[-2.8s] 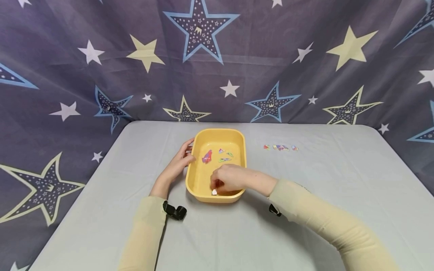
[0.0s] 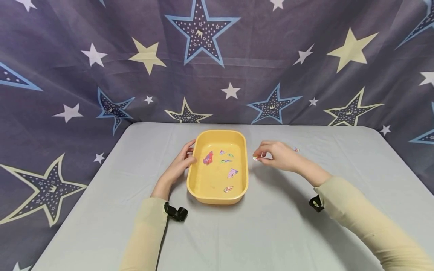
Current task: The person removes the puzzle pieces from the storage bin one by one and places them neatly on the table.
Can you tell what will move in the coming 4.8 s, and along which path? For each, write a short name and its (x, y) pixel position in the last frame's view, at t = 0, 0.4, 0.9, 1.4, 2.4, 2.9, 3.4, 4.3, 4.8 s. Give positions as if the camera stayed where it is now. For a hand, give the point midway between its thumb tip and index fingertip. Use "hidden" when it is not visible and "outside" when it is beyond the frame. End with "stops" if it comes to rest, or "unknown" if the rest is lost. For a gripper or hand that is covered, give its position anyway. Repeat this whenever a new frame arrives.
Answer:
small orange and green puzzle piece: (256, 159) (265, 155) (279, 152) (291, 150) (301, 149) (302, 150) (303, 150) hidden hidden
right hand: (252, 157) (261, 155) (276, 151) (287, 148) (298, 148) (299, 149) (298, 150) (283, 146) (261, 149)

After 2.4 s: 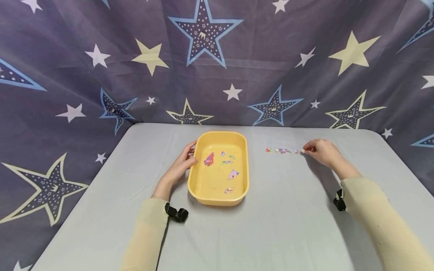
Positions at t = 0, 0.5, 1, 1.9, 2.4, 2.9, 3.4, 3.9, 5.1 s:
right hand: (300, 150) (301, 151) (300, 152) (284, 147) (263, 150) (244, 156) (229, 169) (223, 183) (224, 191)

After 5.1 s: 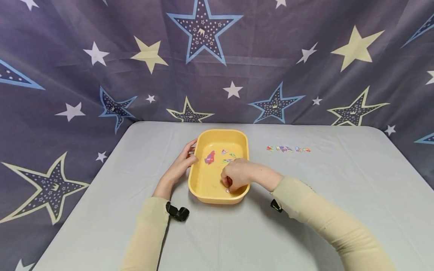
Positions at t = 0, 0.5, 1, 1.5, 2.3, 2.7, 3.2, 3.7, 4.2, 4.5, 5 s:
small pink and orange puzzle piece: (229, 190) (228, 189) (227, 188) (223, 180) (233, 162) (246, 155) (265, 149) (280, 146) (291, 145) (297, 145) (309, 146)
right hand: (225, 189) (225, 188) (225, 188) (222, 180) (228, 162) (242, 155) (259, 150) (273, 147) (283, 146) (289, 145) (300, 146)

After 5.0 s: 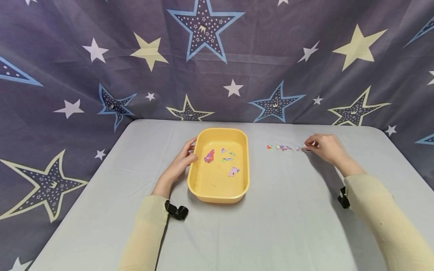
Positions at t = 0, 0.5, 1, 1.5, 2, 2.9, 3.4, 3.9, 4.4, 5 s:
right hand: (300, 146) (307, 147) (309, 148) (306, 145) (283, 137) (245, 137) (229, 147) (219, 155) (219, 158) (221, 161)

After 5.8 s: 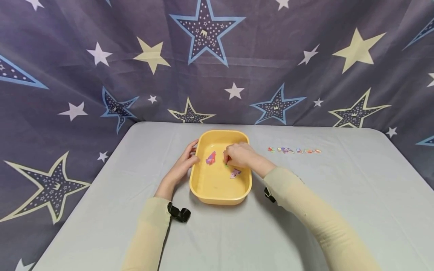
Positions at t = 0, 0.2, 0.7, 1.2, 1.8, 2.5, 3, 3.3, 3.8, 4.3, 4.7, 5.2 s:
green and blue puzzle piece: (227, 163) (226, 164) (226, 166) (223, 165) (224, 160) (231, 156) (243, 151) (250, 149) (265, 150) (273, 154) stops
right hand: (223, 163) (223, 164) (224, 165) (220, 164) (219, 159) (226, 156) (239, 150) (246, 148) (261, 149) (269, 154) stops

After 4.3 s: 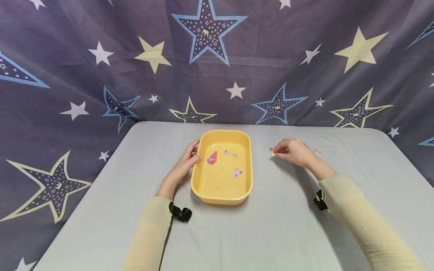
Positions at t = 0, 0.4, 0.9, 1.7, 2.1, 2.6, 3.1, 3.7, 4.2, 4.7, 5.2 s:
right hand: (270, 154) (270, 155) (269, 155) (257, 149) (246, 143) (231, 145) (221, 151) (222, 155) stops

